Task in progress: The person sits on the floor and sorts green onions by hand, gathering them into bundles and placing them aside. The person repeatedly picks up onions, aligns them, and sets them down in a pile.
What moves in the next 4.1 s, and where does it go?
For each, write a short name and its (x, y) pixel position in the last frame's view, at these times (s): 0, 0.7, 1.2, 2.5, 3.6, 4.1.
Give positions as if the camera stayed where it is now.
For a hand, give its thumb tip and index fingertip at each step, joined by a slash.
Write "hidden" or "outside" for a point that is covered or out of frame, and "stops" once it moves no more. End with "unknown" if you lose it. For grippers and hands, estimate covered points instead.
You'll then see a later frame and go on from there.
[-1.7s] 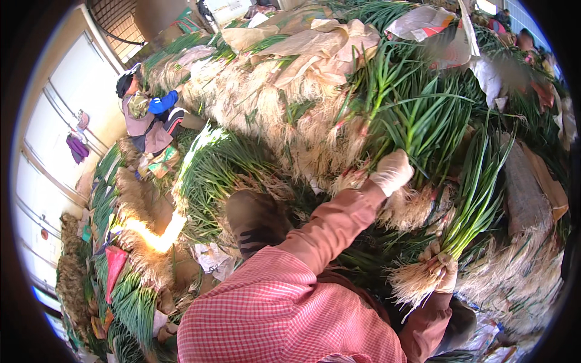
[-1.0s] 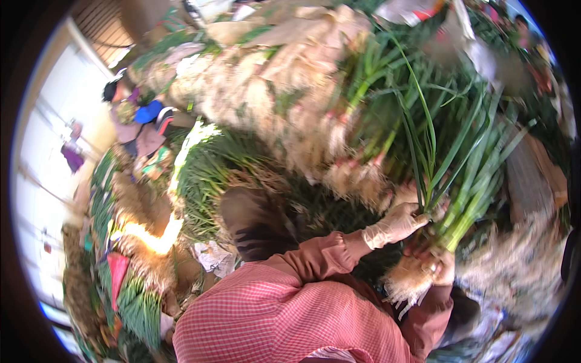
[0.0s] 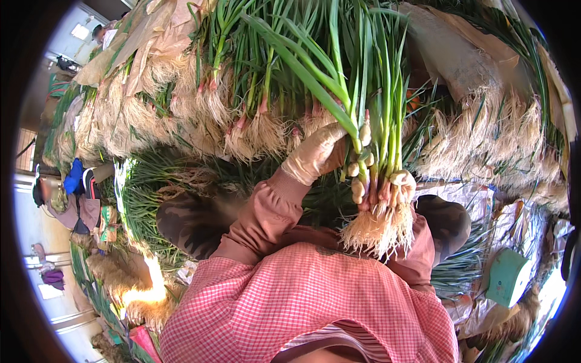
large bunch of green onions: (386, 156) (384, 162) (378, 165) (372, 131) (360, 151) (359, 154)
single green onion: (354, 132) (354, 145) (346, 148) hidden hidden hidden
single green onion: hidden hidden hidden (229, 72) (336, 143) (324, 147)
left hand: (344, 120)/(360, 122) (329, 179)/(324, 172) (321, 149)/(315, 151) (230, 86)/(222, 62) (311, 137)/(318, 154) (321, 132)/(330, 138)
right hand: (401, 176)/(367, 161) (394, 188)/(365, 181) (386, 176)/(354, 172) (367, 161)/(348, 141) (364, 185)/(343, 171) (361, 185)/(338, 187)

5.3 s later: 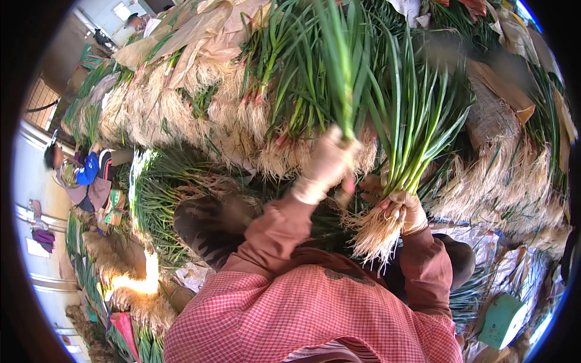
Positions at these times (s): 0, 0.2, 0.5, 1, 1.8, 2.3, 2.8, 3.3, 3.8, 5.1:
large bunch of green onions: (402, 171) (399, 176) (411, 172) (427, 169) (407, 171) (403, 176) (432, 179) (409, 170) (395, 176) (399, 174)
single green onion: (348, 123) (375, 155) (385, 155) hidden hidden hidden hidden hidden hidden hidden
single green onion: hidden hidden hidden hidden (370, 151) (364, 160) (405, 164) hidden hidden hidden
single green onion: hidden hidden hidden hidden hidden hidden hidden (305, 92) (361, 164) hidden
left hand: (358, 142)/(357, 140) (383, 167)/(387, 169) (380, 164)/(395, 178) (348, 234)/(333, 235) (364, 170)/(368, 160) (356, 187)/(358, 181) (339, 186)/(334, 181) (305, 93)/(311, 102) (359, 142)/(348, 144) (208, 153)/(211, 151)
right hand: (392, 194)/(383, 183) (399, 202)/(386, 192) (411, 201)/(394, 193) (418, 191)/(400, 176) (408, 191)/(388, 177) (401, 196)/(384, 185) (424, 205)/(412, 189) (409, 193)/(392, 175) (397, 201)/(376, 185) (401, 201)/(382, 190)

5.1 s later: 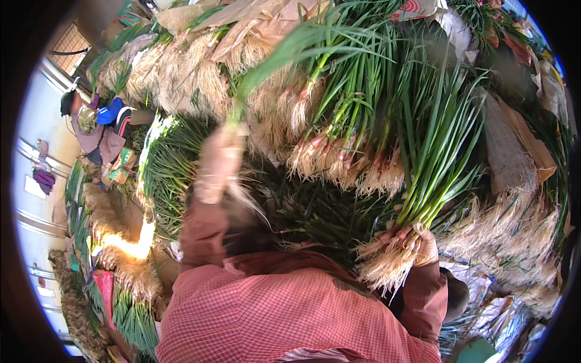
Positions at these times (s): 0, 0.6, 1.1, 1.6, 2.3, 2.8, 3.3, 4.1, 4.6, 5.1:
large bunch of green onions: (421, 201) (426, 186) (433, 193) (438, 191) (425, 212) (436, 209) (439, 207) (453, 204) (439, 205) (424, 208)
single green onion: (238, 107) (318, 66) hidden hidden hidden hidden hidden hidden hidden hidden
single green onion: hidden hidden hidden (419, 176) (393, 180) (428, 180) (428, 177) hidden hidden hidden
single green onion: hidden hidden hidden hidden hidden hidden hidden hidden (360, 73) (419, 193)
left hand: (241, 136)/(243, 134) (310, 85)/(299, 83) (410, 205)/(404, 197) (407, 180)/(412, 189) (399, 173)/(410, 186) (382, 225)/(377, 222) (382, 206)/(373, 201) (348, 165)/(343, 174) (353, 100)/(350, 92) (400, 210)/(402, 200)
right hand: (417, 228)/(401, 213) (421, 212)/(407, 196) (428, 220)/(421, 226) (437, 225)/(423, 217) (424, 244)/(404, 232) (441, 242)/(416, 228) (445, 230)/(426, 217) (464, 230)/(453, 207) (435, 231)/(419, 208) (424, 235)/(405, 223)

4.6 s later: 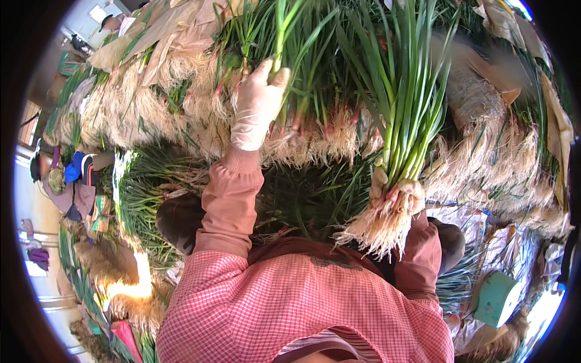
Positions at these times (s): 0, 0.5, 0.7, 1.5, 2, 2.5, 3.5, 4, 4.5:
large bunch of green onions: (401, 154) (387, 161) (397, 162) (484, 234) (495, 317) (466, 332) (452, 333) (454, 289) (454, 289)
small bunch of green onions: hidden hidden hidden hidden hidden hidden hidden (299, 101) (314, 50)
single green onion: (279, 50) (375, 148) hidden hidden hidden hidden hidden hidden hidden
left hand: (279, 78)/(275, 71) (359, 171)/(358, 161) (327, 155)/(325, 150) (475, 247)/(468, 230) (509, 236)/(506, 228) (345, 132)/(344, 143) (306, 150)/(301, 137) (297, 129)/(294, 130) (316, 65)/(315, 68)
right hand: (401, 182)/(378, 163) (393, 189)/(370, 182) (407, 198)/(381, 170) (457, 242)/(443, 221) (478, 307)/(476, 290) (424, 327)/(420, 324) (377, 312)/(368, 319) (372, 296)/(376, 296) (439, 278)/(434, 281)

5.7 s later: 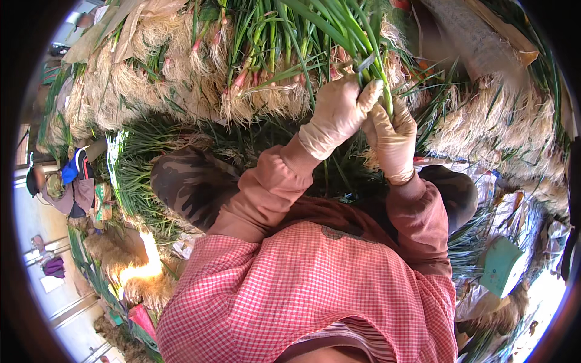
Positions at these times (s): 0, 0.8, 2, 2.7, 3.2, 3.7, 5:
small bunch of green onions: (379, 82) (375, 87) (366, 82) (395, 67) (377, 82) (381, 86) (391, 77)
left hand: (371, 83)/(363, 86) (347, 90)/(350, 101) (353, 63)/(363, 73) (223, 3)/(226, 4) (325, 74)/(334, 67) (364, 77)/(366, 84) (263, 60)/(260, 60)
right hand: (372, 104)/(368, 95) (386, 118)/(377, 139) (384, 108)/(371, 130) (389, 96)/(381, 95) (364, 104)/(359, 102) (374, 101)/(369, 107) (392, 96)/(383, 102)

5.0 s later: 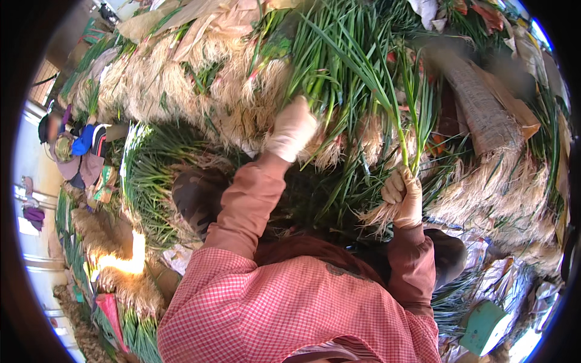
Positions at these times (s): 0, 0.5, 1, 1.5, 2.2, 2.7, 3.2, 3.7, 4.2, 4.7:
small bunch of green onions: (410, 150) (399, 161) (408, 167) (447, 160) (435, 152) (436, 157) (431, 160) (414, 160) (410, 163) (403, 169)
single green onion: (313, 95) (376, 141) (393, 153) hidden hidden hidden hidden hidden hidden hidden
single green onion: hidden hidden hidden hidden hidden hidden (349, 96) (364, 136) (392, 159) (391, 164)
left hand: (308, 110)/(304, 109) (382, 167)/(383, 162) (388, 172)/(386, 167) (384, 109)/(379, 97) (375, 163)/(375, 157) (346, 244)/(347, 243) (344, 117)/(343, 106) (352, 148)/(362, 152) (366, 165)/(358, 170) (387, 147)/(394, 164)
right hand: (408, 165)/(399, 169) (383, 175)/(379, 177) (408, 182)/(397, 181) (436, 183)/(434, 172) (430, 170)/(421, 166) (430, 175)/(420, 171) (424, 174)/(419, 170) (402, 176)/(391, 168) (388, 178)/(383, 179) (393, 186)/(383, 183)

